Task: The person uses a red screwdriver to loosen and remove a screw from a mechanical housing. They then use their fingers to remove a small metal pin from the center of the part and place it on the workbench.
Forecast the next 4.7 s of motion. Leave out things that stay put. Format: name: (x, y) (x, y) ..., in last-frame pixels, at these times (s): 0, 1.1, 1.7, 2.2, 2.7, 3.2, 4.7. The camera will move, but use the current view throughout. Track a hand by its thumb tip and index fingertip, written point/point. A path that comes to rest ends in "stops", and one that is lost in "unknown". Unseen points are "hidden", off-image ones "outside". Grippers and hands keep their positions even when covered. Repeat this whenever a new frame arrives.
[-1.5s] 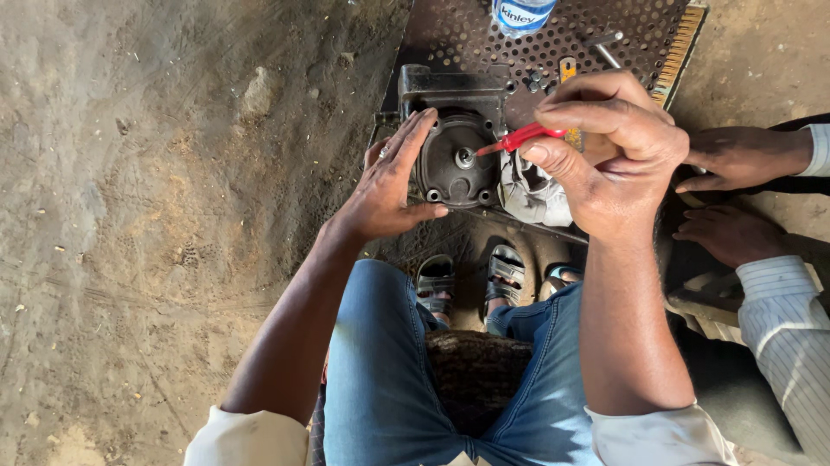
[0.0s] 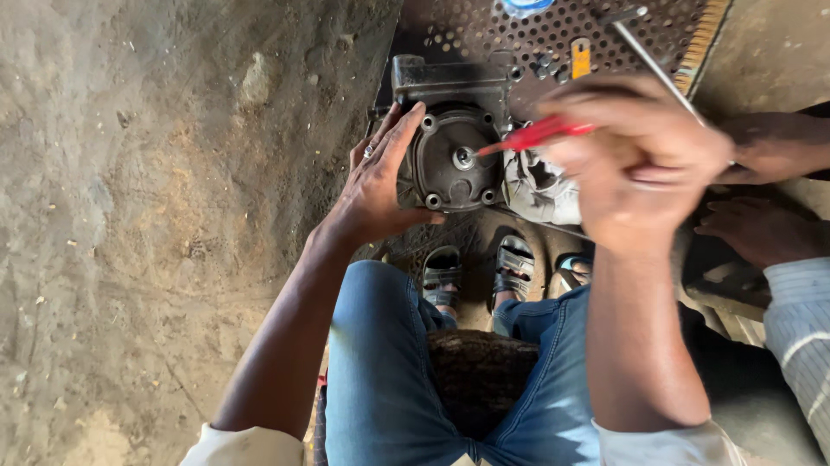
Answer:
red screwdriver: (524, 138) (591, 129) (593, 122) (549, 138) (515, 150) (505, 156) (498, 167)
round metal cover with bolt holes: (458, 159) (455, 158) (455, 160) (456, 156) (452, 155) (447, 156) (441, 165)
left hand: (438, 224)/(418, 106) (452, 226)/(414, 108) (459, 225)/(414, 126) (473, 213)/(417, 120) (464, 210)/(417, 111) (452, 209)/(415, 108) (451, 220)/(417, 112)
right hand: (554, 143)/(582, 106) (620, 54)/(610, 52) (620, 52)/(607, 50) (520, 100)/(514, 85) (489, 157)/(514, 172) (483, 167)/(501, 183) (510, 161)/(525, 152)

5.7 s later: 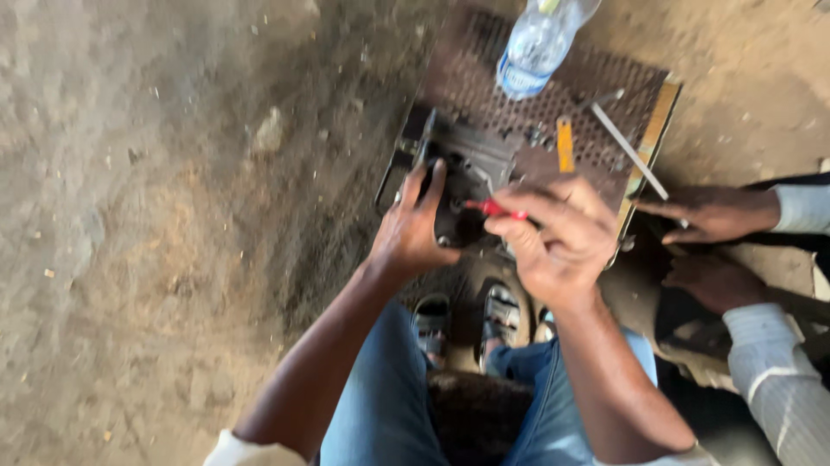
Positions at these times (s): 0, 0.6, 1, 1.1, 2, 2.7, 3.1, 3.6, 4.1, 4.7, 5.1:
right hand: (494, 221)/(508, 194) (493, 224)/(503, 198) (497, 222)/(511, 200) (495, 223)/(511, 200) (504, 219)/(521, 199) (490, 220)/(512, 196) (516, 210)/(516, 188) (502, 216)/(512, 178) (497, 209)/(502, 185) (496, 213)/(505, 184) (490, 218)/(505, 182)

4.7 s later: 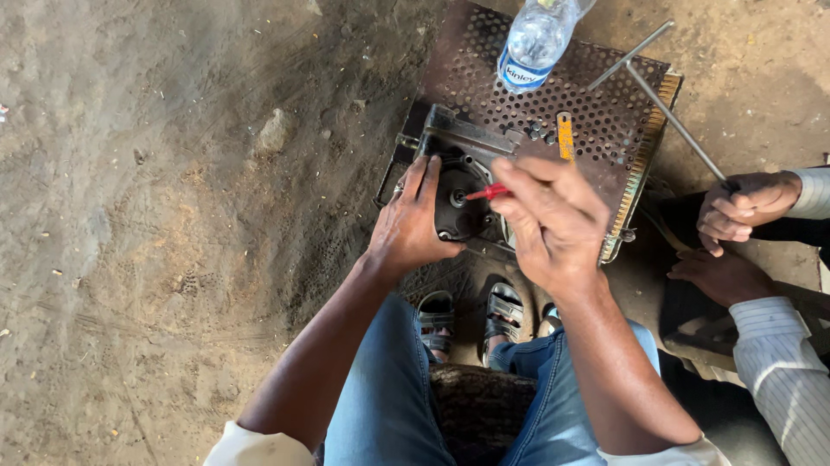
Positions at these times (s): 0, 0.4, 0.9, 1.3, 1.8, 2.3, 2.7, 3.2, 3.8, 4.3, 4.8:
red screwdriver: (493, 192) (491, 196) (494, 192) (497, 193) (490, 199) (496, 196) (530, 186) (573, 148) (573, 145) (583, 153) (572, 157)
left hand: (459, 247)/(429, 154) (461, 246)/(430, 155) (459, 248)/(430, 157) (460, 248)/(431, 158) (460, 250)/(433, 160) (461, 247)/(434, 157) (469, 246)/(425, 155) (478, 234)/(415, 156) (471, 225)/(425, 192) (422, 196)/(397, 209) (420, 210)/(404, 221)
right hand: (495, 204)/(504, 174) (489, 209)/(505, 172) (501, 212)/(509, 177) (507, 209)/(517, 175) (496, 208)/(507, 175) (497, 209)/(515, 179) (533, 187)/(575, 161) (584, 133)/(613, 117) (581, 129)/(610, 116) (596, 133)/(623, 119) (587, 134)/(613, 119)

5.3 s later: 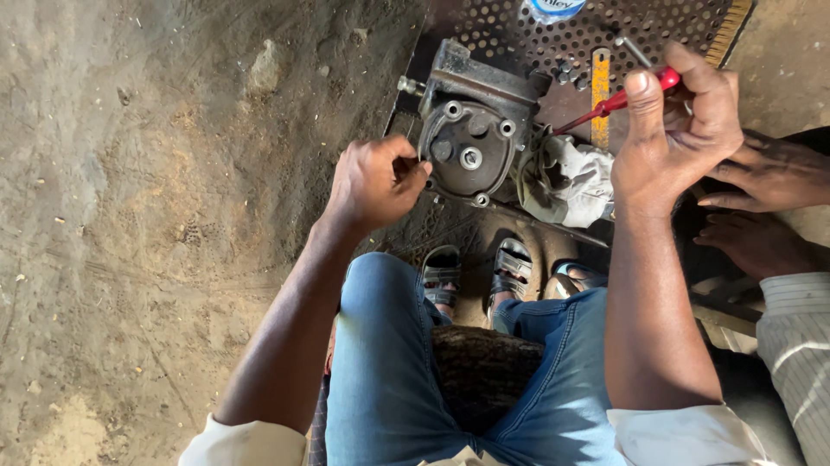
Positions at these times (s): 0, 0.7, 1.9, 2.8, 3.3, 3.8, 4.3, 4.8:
red screwdriver: (610, 106) (609, 110) (612, 127) (543, 152) (523, 161) (522, 157) stops
left hand: (428, 165)/(409, 167) (471, 224)/(446, 90) (459, 221)/(431, 89) (447, 215)/(432, 104) stops
right hand: (633, 78)/(666, 57) (638, 84)/(677, 63) (657, 107)/(699, 80) (561, 150)/(610, 113) (519, 174)/(565, 134) (539, 165)/(562, 131) (525, 166)/(554, 132) (532, 178)/(550, 137)

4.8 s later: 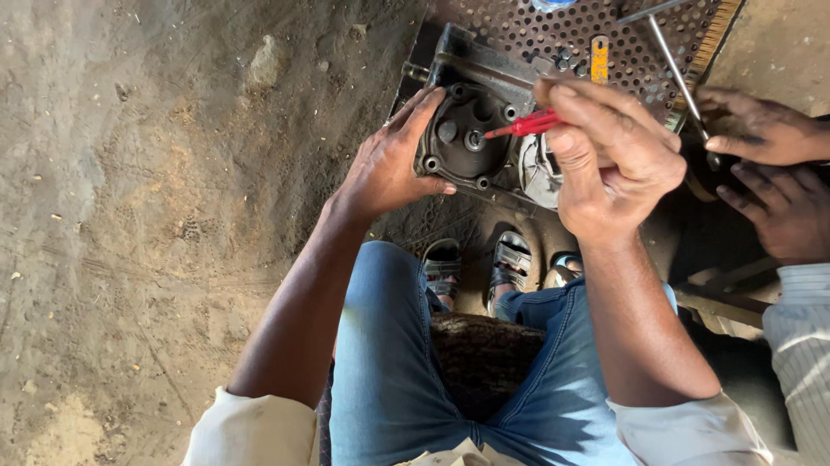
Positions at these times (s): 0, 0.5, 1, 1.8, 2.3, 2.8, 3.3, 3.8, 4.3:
red screwdriver: (527, 126) (530, 129) (534, 122) (537, 125) (532, 129) (665, 80) (563, 187) (551, 182) (540, 179)
left hand: (450, 195)/(436, 86) (450, 194)/(438, 85) (446, 193)/(438, 87) (447, 192)/(438, 87) (445, 193)/(438, 87) (434, 179)/(417, 147) (433, 175)/(418, 156) (429, 180)/(413, 161) (428, 179)/(412, 169)
right hand: (542, 145)/(560, 104) (543, 136)/(562, 107) (556, 134)/(564, 108) (551, 132)/(569, 96) (539, 136)/(565, 105) (744, 41)/(735, 24) (521, 107)/(525, 90) (508, 115)/(511, 99) (508, 116)/(511, 99)

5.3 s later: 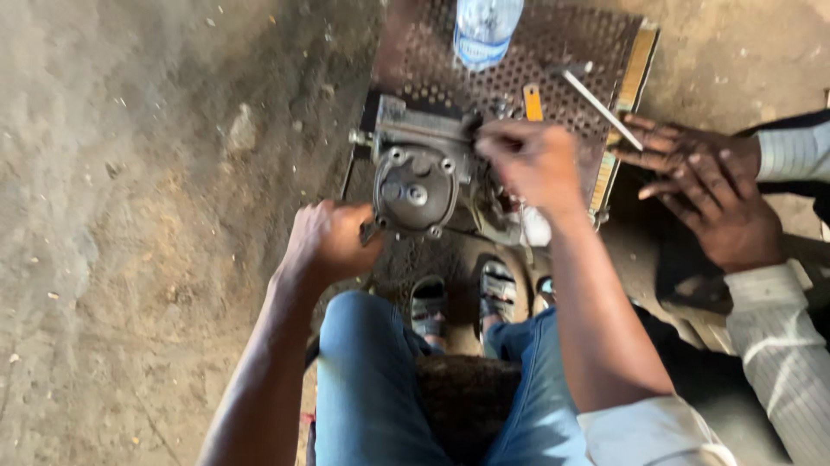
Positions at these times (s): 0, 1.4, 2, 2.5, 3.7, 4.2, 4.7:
red screwdriver: (514, 199) (555, 126) (446, 172) (437, 175) (392, 218) (384, 218) (396, 218)
left hand: (376, 237)/(361, 229) (431, 259)/(397, 158) (429, 257)/(371, 153) (433, 254)/(371, 150) (427, 250)/(364, 152) (433, 251)/(365, 154) (435, 252)/(369, 152)
right hand: (488, 147)/(493, 133) (600, 77)/(614, 62) (465, 149)/(489, 116) (453, 152)/(472, 125) (452, 210)/(434, 224) (430, 200)/(407, 201) (451, 197)/(439, 201)

